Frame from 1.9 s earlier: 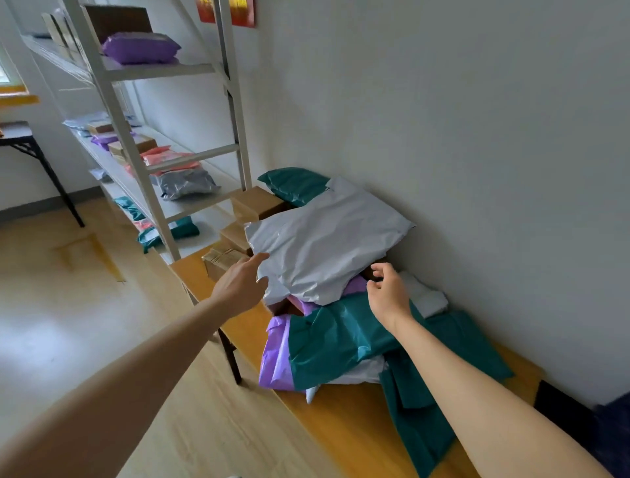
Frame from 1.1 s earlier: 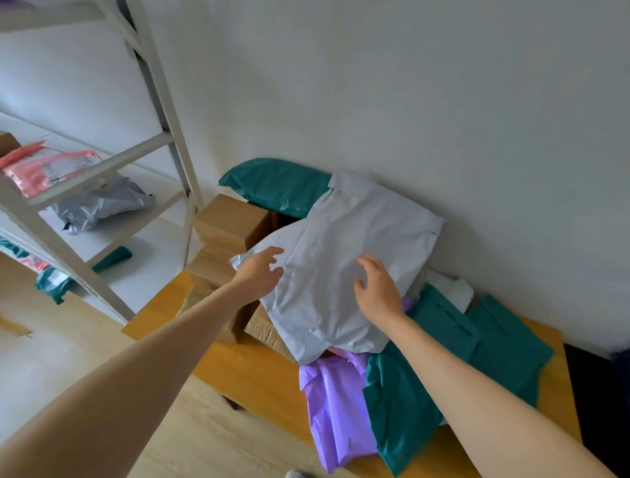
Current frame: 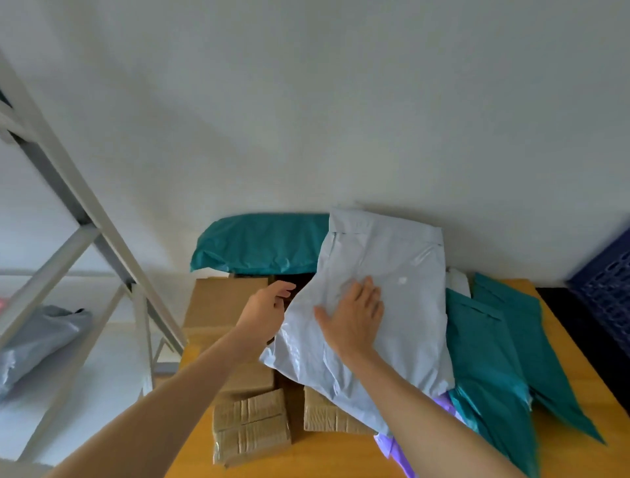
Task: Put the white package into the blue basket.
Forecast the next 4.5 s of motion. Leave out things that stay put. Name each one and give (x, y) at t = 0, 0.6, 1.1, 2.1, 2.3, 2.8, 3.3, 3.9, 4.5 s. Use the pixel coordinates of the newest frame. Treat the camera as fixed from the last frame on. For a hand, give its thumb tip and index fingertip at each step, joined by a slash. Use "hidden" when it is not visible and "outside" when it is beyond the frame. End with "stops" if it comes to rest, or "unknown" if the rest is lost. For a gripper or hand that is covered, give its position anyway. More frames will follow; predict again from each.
white plastic mailer package: (386, 296) (410, 267) (439, 235) (435, 243) (425, 238) (432, 253) (584, 335) outside outside
left hand: (276, 297)/(291, 283) (307, 279)/(323, 269) (389, 245)/(388, 251) (370, 224)/(365, 206) (362, 224)/(356, 202) (364, 232)/(360, 210) (505, 297)/(504, 271) outside outside
right hand: (319, 305)/(360, 279) (387, 253)/(392, 259) (475, 182)/(497, 195) (526, 243)/(541, 215) (511, 251)/(524, 220) (526, 282)/(541, 248) outside outside outside

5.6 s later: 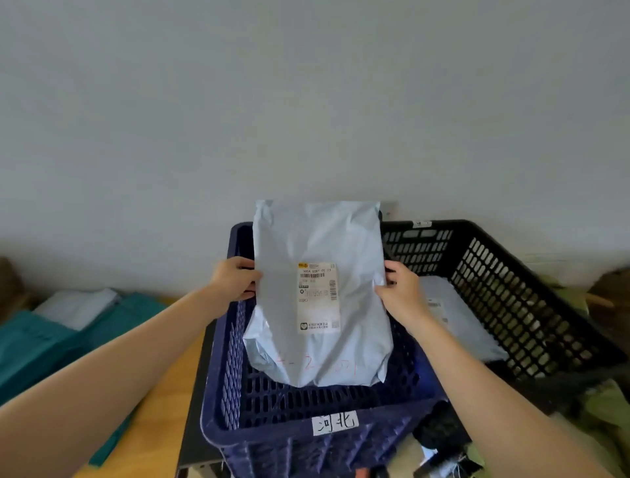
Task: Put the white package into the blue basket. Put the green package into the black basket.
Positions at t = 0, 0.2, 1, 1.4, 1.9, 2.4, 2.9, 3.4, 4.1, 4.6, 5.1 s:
white plastic mailer package: (319, 293) (310, 308) (309, 332) (314, 339) stops
long green mailer package: (30, 350) (30, 350) (30, 350) (30, 350) (30, 350) (30, 350) (30, 350) (30, 350) (30, 350) (30, 350) outside
left hand: (260, 274)/(258, 267) (256, 291)/(261, 286) (272, 318)/(263, 314) (278, 332)/(271, 321) (302, 344)/(302, 325) (303, 344)/(301, 323) (274, 296)/(277, 273) (133, 341)/(133, 304) outside outside outside
right hand: (373, 283)/(376, 263) (358, 292)/(358, 278) (342, 315)/(345, 300) (347, 325)/(346, 304) (329, 348)/(329, 319) (324, 339)/(327, 320) (314, 289)/(319, 272) (223, 300)/(230, 275) outside/(19, 345) outside/(9, 374) (14, 375)/(50, 367)

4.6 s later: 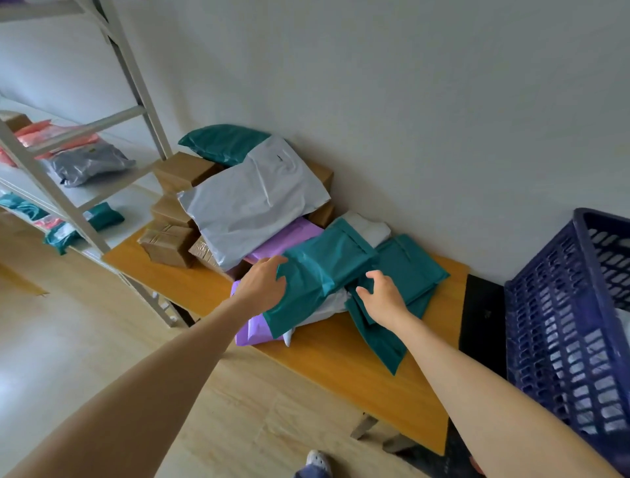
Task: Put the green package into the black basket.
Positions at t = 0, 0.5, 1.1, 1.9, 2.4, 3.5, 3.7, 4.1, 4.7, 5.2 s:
long green mailer package: (313, 274) (317, 276) (308, 281) (311, 251) (295, 197) (251, 214) (251, 204) (268, 205) (473, 339) outside
left hand: (280, 271)/(285, 254) (303, 256)/(306, 242) (308, 255)/(319, 252) (323, 207)/(327, 202) (291, 191)/(279, 192) (232, 185)/(250, 157) (231, 173)/(242, 155) (253, 172)/(263, 153) (457, 286)/(485, 255) outside
right hand: (358, 284)/(366, 273) (350, 271)/(361, 274) (337, 267)/(341, 271) (317, 207)/(326, 205) (279, 225)/(284, 209) (277, 204)/(301, 183) (277, 197)/(298, 177) (298, 196)/(312, 174) (556, 360)/(603, 335) outside

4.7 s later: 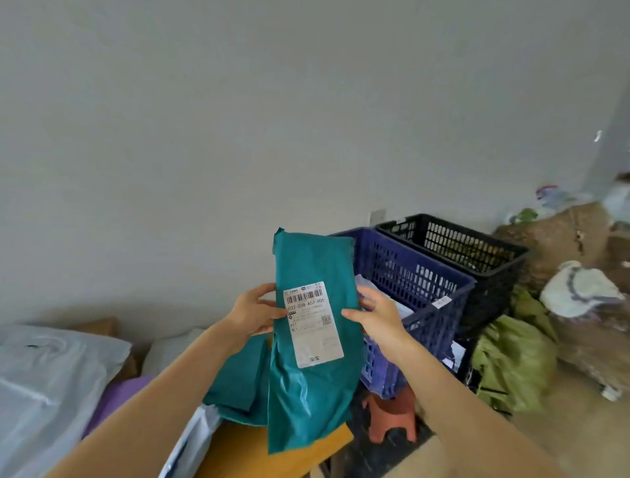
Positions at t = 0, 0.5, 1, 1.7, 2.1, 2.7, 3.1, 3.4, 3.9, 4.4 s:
long green mailer package: (313, 335) (487, 331) (524, 295) (498, 250) (474, 250) (443, 263) (433, 271) (423, 275) (417, 277) (417, 277)
left hand: (287, 315)/(285, 290) (455, 307)/(443, 285) (498, 274)/(489, 261) (475, 236)/(462, 232) (453, 242)/(443, 239) (429, 259)/(418, 257) (419, 264)/(411, 263) (411, 267)/(399, 268) (415, 268)/(397, 263) (421, 273)/(412, 259)
right hand: (342, 311)/(344, 288) (508, 313)/(512, 293) (542, 278)/(543, 266) (502, 231)/(498, 226) (474, 235)/(467, 228) (442, 252)/(436, 245) (433, 263)/(427, 255) (425, 266)/(418, 260) (423, 274)/(410, 261) (424, 276)/(415, 263)

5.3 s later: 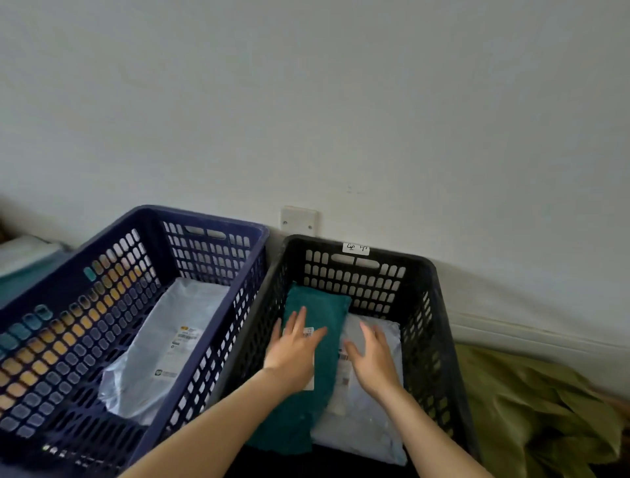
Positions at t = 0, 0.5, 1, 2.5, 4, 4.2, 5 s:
short green mailer package: (30, 281) (30, 281) (30, 281) (30, 281) outside outside outside
left hand: (300, 353)/(324, 317) (157, 371)/(193, 304) outside outside outside outside outside
right hand: (345, 336)/(362, 317) (258, 327)/(273, 299) outside/(6, 302) outside/(2, 322) outside outside outside

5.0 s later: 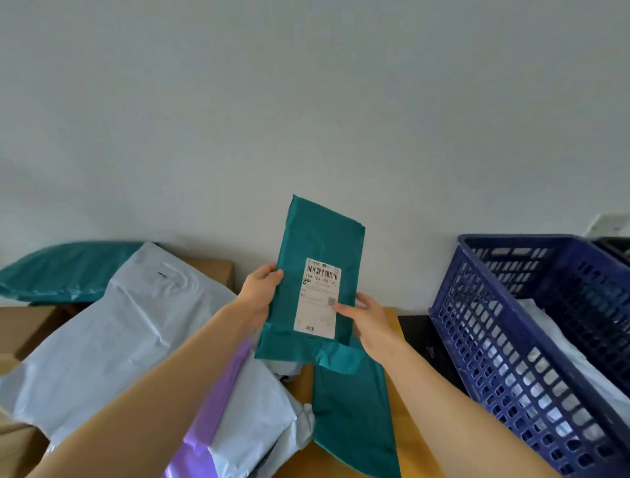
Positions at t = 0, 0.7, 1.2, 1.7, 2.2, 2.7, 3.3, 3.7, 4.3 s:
short green mailer package: (315, 284) (314, 281) (354, 278) (524, 353) outside outside outside outside outside
left hand: (280, 274)/(289, 270) (279, 288)/(273, 271) (317, 287)/(310, 268) (464, 351)/(453, 323) outside outside outside outside outside
right hand: (331, 305)/(344, 293) (336, 296)/(352, 271) (381, 296)/(398, 269) (571, 387)/(587, 354) outside outside outside outside outside

